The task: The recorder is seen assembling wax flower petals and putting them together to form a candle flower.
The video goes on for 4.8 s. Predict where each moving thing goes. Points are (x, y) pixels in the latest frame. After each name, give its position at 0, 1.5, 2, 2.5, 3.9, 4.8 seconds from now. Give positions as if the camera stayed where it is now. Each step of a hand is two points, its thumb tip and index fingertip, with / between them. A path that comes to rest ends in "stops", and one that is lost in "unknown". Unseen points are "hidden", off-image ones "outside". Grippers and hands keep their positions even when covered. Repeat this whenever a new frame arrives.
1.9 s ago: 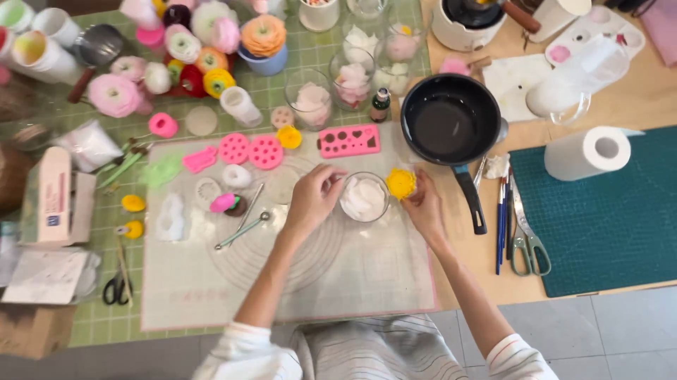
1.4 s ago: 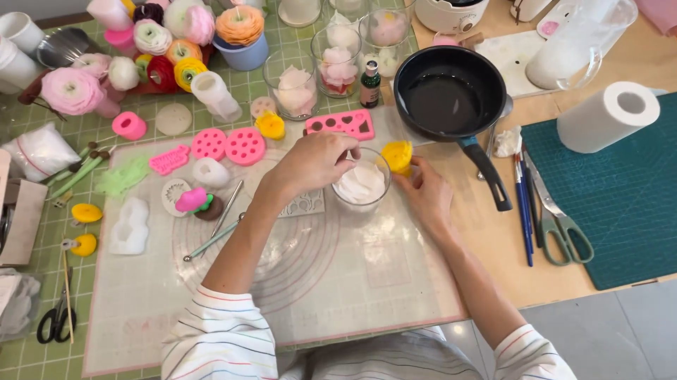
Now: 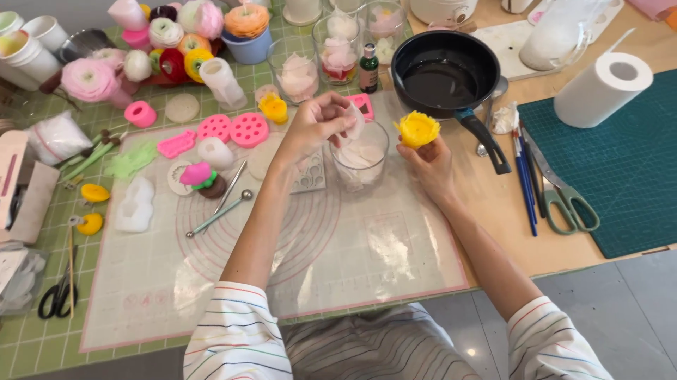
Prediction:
white wax petal: (354, 121) hidden (419, 63) (404, 99) hidden hidden
left hand: (353, 122)/(352, 111) (432, 50)/(436, 54) (407, 53)/(408, 54) (399, 90)/(399, 84) (415, 110)/(414, 107) (415, 114)/(416, 110)
right hand: (401, 148)/(408, 130) (401, 133)/(409, 116) (401, 141)/(422, 123) (401, 147)/(427, 103) (397, 154)/(413, 127) (399, 154)/(410, 128)

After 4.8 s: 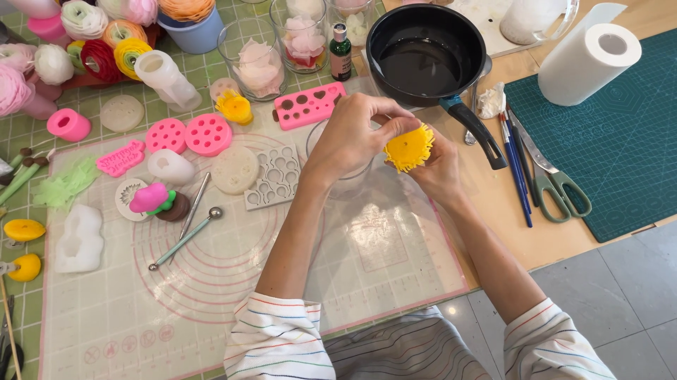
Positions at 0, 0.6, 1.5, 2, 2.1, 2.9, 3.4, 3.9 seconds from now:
yellow wax flower core: (408, 147) (410, 136) (411, 138) (410, 137) (411, 138) (413, 135) (440, 111) (437, 108)
white wax petal: hidden hidden hidden hidden hidden (396, 116) (423, 98) (427, 99)
left hand: (411, 125)/(411, 118) (411, 111)/(405, 110) (412, 111)/(410, 109) (408, 110)/(405, 108) (408, 110)/(407, 109) (399, 97)/(402, 96) (415, 116)/(417, 91) (424, 122)/(395, 94)
right hand: (389, 161)/(399, 132) (394, 154)/(400, 126) (391, 156)/(399, 127) (397, 153)/(397, 130) (397, 153)/(397, 132) (393, 159)/(394, 137) (453, 125)/(421, 109) (447, 120)/(417, 105)

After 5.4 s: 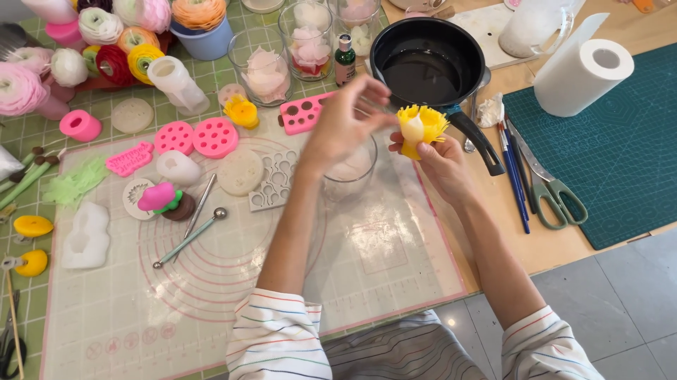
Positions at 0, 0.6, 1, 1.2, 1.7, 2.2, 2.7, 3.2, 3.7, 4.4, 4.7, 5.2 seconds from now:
yellow wax flower core: (423, 128) (424, 133) (421, 128) (419, 132) (429, 134) (428, 129) (405, 127) (417, 125) (415, 125) (417, 135) stops
white wax petal: (413, 128) (405, 123) (409, 112) (406, 116) (416, 117) (415, 113) (399, 107) (425, 106) (431, 108) (432, 115) stops
white wax petal: hidden hidden hidden (385, 86) (398, 60) (410, 61) (409, 58) (408, 55) (406, 75) (408, 112) hidden hidden
left hand: (396, 121)/(384, 96) (354, 158)/(350, 151) (361, 128)/(350, 119) (384, 85)/(379, 82) (395, 58)/(400, 56) (403, 51)/(407, 48) (399, 68)/(400, 58) (401, 53)/(406, 47) (399, 66)/(402, 64) (417, 108)/(416, 106) stops
right hand: (421, 143)/(404, 129) (401, 152)/(418, 124) (407, 147)/(423, 113) (404, 151)/(414, 118) (407, 144)/(425, 107) (413, 134)/(422, 106) (391, 144)/(391, 124) (409, 141)/(408, 113) (402, 148)/(424, 103) (404, 159)/(416, 121) (405, 157)/(415, 125) (405, 157)/(410, 129)

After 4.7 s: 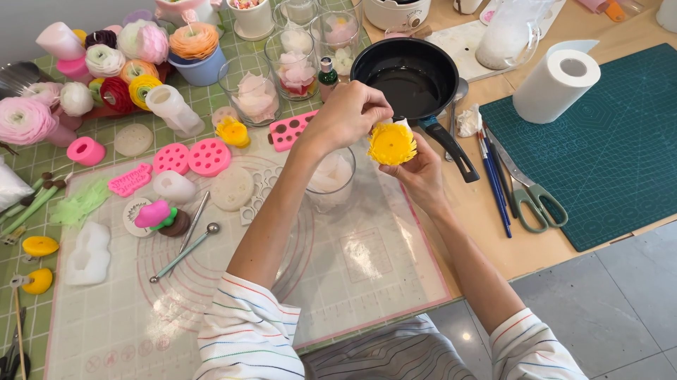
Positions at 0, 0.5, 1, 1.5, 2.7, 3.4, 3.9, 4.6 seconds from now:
white wax petal: (403, 125) (401, 124) (396, 126) (400, 125) (399, 128) (399, 130) (397, 115) (388, 121)
white wax petal: hidden hidden hidden hidden (384, 123) (385, 123) (398, 129) (382, 137)
left hand: (388, 113)/(388, 113) (388, 116)/(389, 116) (387, 111)/(383, 119) (386, 124)/(386, 119) (384, 138)/(383, 123) (384, 137)/(383, 124) (403, 162)/(400, 90) (391, 162)/(398, 101)
right hand: (381, 166)/(389, 135) (382, 166)/(386, 139) (379, 169)/(382, 141) (380, 166)/(383, 137) (379, 165)/(384, 137) (380, 165)/(389, 139) (391, 155)/(411, 134) (393, 157)/(405, 130)

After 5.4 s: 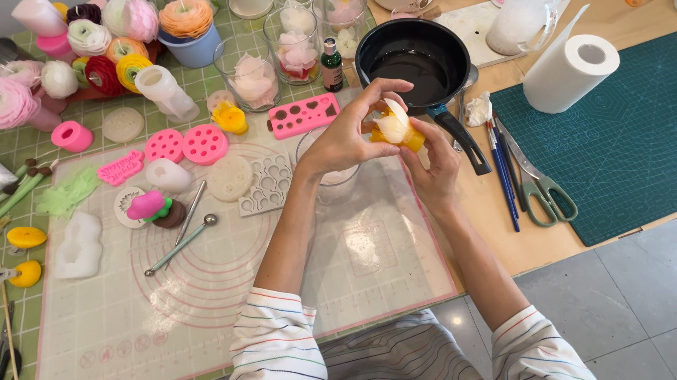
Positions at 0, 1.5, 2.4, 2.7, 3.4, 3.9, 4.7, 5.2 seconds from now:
yellow wax flower core: (402, 133) (402, 131) (422, 128) (414, 133) (412, 130) (413, 132) (409, 126) (404, 123)
white wax petal: (398, 110) (402, 107) (439, 122) (431, 119) (433, 122) (433, 125) (427, 119) (424, 120)
white wax petal: (391, 128) (402, 122) (428, 108) (418, 108) (419, 109) (421, 112) (416, 107) (413, 106)
left hand: (401, 155)/(409, 88) (409, 153)/(410, 87) (436, 142)/(419, 94) (407, 107)/(409, 97) (333, 141)/(336, 139) (329, 146)/(333, 144) (402, 51)/(409, 47) (402, 56)/(407, 50)
right hand: (398, 149)/(412, 120) (398, 147)/(416, 123) (406, 143)/(417, 127) (393, 154)/(397, 137) (391, 148)/(398, 129) (391, 147)/(401, 129) (395, 142)/(400, 126) (388, 137)/(395, 123)

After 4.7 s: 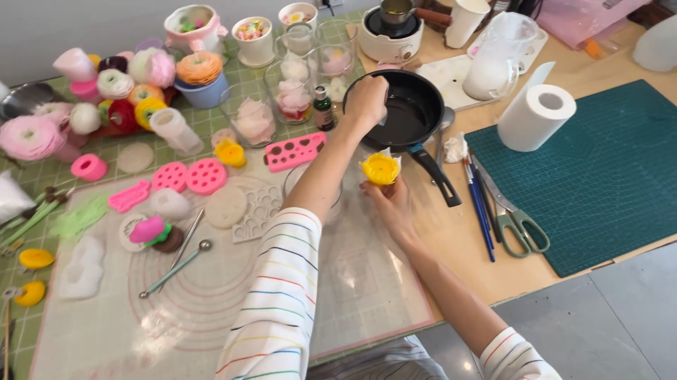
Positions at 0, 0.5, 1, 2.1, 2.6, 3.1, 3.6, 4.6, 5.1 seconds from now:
yellow wax flower core: (381, 169) (375, 166) (377, 170) (373, 178) (375, 179) (371, 179) (379, 174) (378, 162) (370, 164)
white wax petal: (397, 163) (393, 163) (397, 169) (393, 175) (395, 176) (390, 179) (396, 178) (398, 167) (382, 177)
white wax petal: hidden hidden (371, 119) (360, 160) (365, 158) (370, 157) (374, 156) (377, 142) (378, 147)
left hand: (376, 104)/(382, 101) (378, 107)/(382, 102) (367, 116)/(371, 114) (365, 153)/(369, 149) (368, 158)/(370, 147) (369, 177)/(368, 151) (383, 199)/(373, 126) (381, 183)/(367, 117) (376, 194)/(380, 140)
right hand: (367, 183)/(373, 169) (360, 178)/(367, 166) (358, 183)/(379, 169) (356, 191)/(362, 173) (355, 193)/(363, 173) (352, 193)/(362, 170) (366, 187)/(371, 168) (370, 179)/(375, 160) (367, 186)/(388, 163)

